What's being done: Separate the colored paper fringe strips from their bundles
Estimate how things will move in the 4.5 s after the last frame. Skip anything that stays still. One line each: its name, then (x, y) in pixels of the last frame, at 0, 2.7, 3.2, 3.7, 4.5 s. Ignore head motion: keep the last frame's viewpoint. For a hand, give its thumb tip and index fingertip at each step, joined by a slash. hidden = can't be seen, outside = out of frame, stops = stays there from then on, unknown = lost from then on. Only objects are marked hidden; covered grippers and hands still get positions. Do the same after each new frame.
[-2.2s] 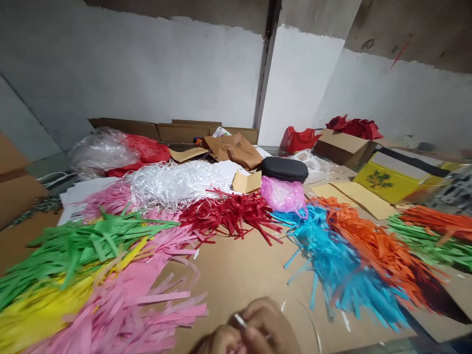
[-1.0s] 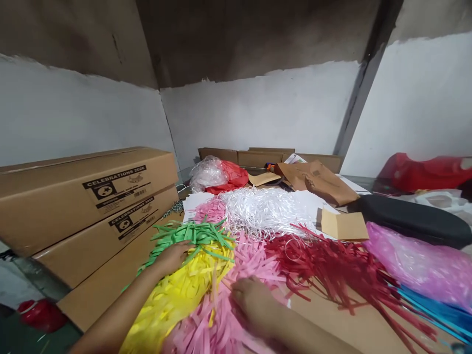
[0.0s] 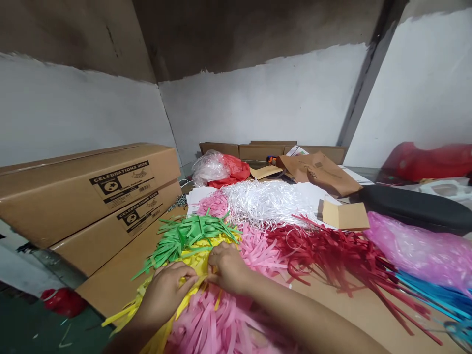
yellow paper fringe sheet: (193, 285) outside outside outside outside
right hand: (205, 284)/(211, 276) outside/(424, 350) outside outside outside

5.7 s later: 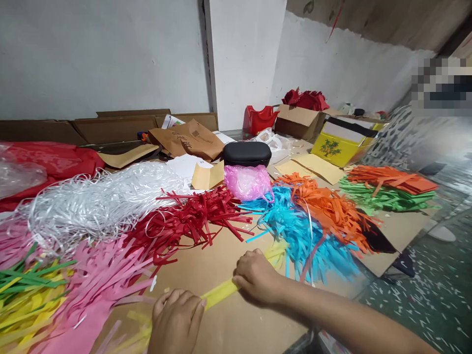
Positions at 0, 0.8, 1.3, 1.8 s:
left hand: (200, 300)/(200, 313) (206, 303)/(212, 296) unknown
right hand: (233, 280)/(239, 283) (234, 281)/(231, 277) (233, 288)/(238, 283) (235, 279)/(238, 278)

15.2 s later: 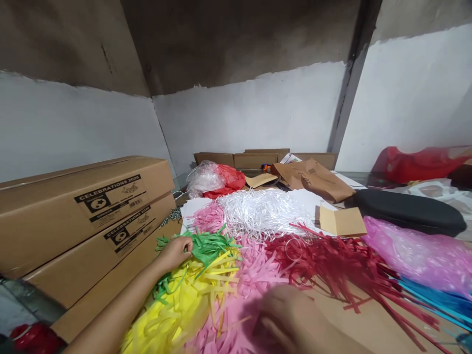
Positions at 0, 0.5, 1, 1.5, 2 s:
bundle of green paper fringe: (193, 252) (170, 261) stops
left hand: (198, 251)/(189, 253) (192, 253)/(183, 255) (189, 248)/(185, 256) (187, 249)/(187, 255) (181, 234)/(188, 234)
right hand: (251, 308)/(246, 311) (201, 248)/(201, 250) (191, 254)/(193, 250) (196, 254)/(198, 253) (189, 270)/(186, 252)

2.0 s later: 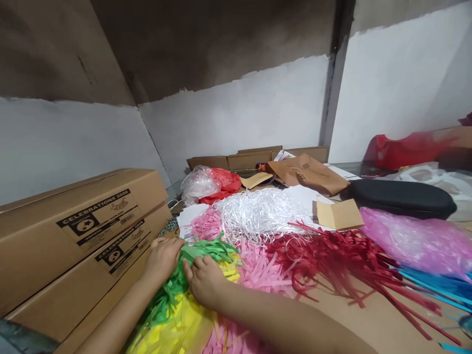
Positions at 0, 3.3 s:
green paper fringe sheet: (177, 271) outside
right hand: (188, 284)/(184, 264) outside

